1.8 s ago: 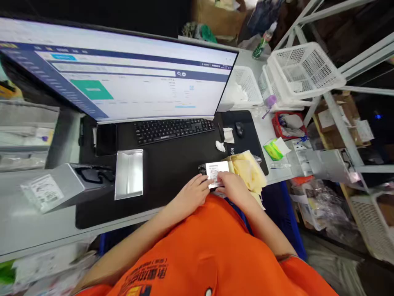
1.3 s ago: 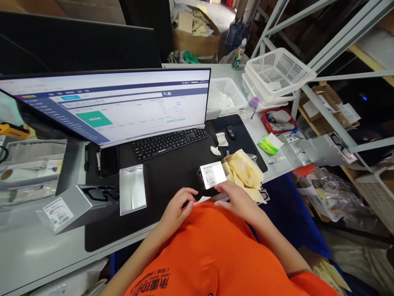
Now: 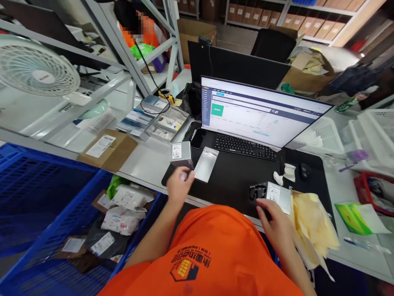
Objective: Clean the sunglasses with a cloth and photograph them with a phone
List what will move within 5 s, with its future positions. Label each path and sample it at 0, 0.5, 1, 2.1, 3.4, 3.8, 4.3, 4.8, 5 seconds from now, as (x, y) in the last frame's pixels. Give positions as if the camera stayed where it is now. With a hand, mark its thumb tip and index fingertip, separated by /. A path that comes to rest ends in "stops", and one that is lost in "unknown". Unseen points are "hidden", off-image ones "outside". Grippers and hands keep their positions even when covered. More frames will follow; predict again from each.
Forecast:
silver box sleeve with sunglasses print: (182, 155) (184, 153) (170, 172) (193, 175) (172, 190) (179, 192) (181, 194) (176, 192) (177, 190)
open silver inner box tray: (206, 164) (206, 164) (206, 166) (239, 179) (211, 177) (223, 196) (231, 204) (234, 208) (235, 212)
left hand: (191, 172)/(188, 171) (191, 146)/(170, 136) (157, 171)/(145, 159) (182, 173)/(186, 173) (159, 187)/(165, 188) (166, 180)/(172, 176) (171, 183)/(174, 172) (164, 185)/(173, 167) (166, 179)/(175, 166)
right hand: (260, 209)/(256, 203) (218, 188)/(218, 175) (206, 174)/(208, 174) (241, 200)/(237, 204) (222, 193)/(222, 180) (238, 208)/(228, 181) (246, 221)/(243, 193) (249, 229)/(248, 204) (250, 235)/(250, 205)

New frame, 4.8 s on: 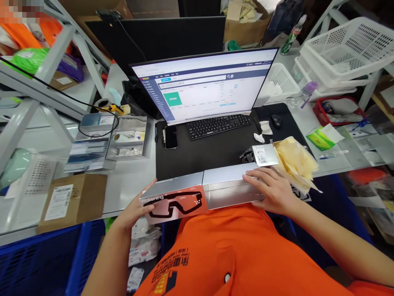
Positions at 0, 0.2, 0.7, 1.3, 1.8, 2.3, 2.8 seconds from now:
silver box sleeve with sunglasses print: (174, 201) (174, 199) (175, 201) (169, 203) (165, 201) (168, 191) (181, 190)
open silver inner box tray: (233, 187) (235, 190) (234, 194) (226, 196) (224, 196) (224, 187) (239, 182)
left hand: (156, 205)/(157, 180) (155, 197)/(160, 178) (152, 194)/(160, 181) (148, 195)/(156, 185) (146, 188)/(152, 180) (156, 178)/(161, 184) (165, 182)/(172, 183)
right hand: (252, 196)/(242, 177) (255, 200)/(245, 176) (253, 204)/(237, 179) (247, 204)/(226, 179) (244, 203)/(221, 180) (237, 198)/(226, 170) (263, 171)/(249, 161)

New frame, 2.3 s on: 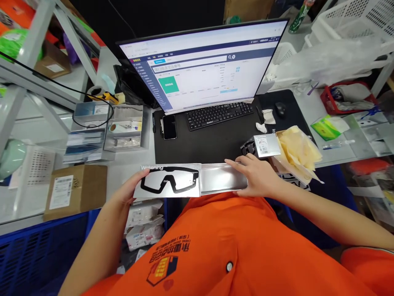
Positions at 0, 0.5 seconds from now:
silver box sleeve with sunglasses print: (167, 181) (181, 180)
open silver inner box tray: (224, 178) (239, 173)
left hand: (154, 169)/(159, 174) (164, 172)/(171, 173)
right hand: (237, 189)/(226, 161) (265, 162)/(250, 151)

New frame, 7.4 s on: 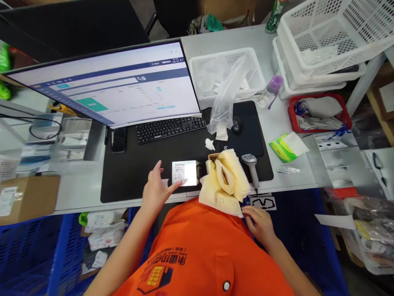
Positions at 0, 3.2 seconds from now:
closed silver sunglasses box with label: (186, 173) (177, 175)
left hand: (178, 180)/(160, 161) (173, 179)/(159, 175)
right hand: (247, 212)/(240, 209) (261, 177)/(257, 167)

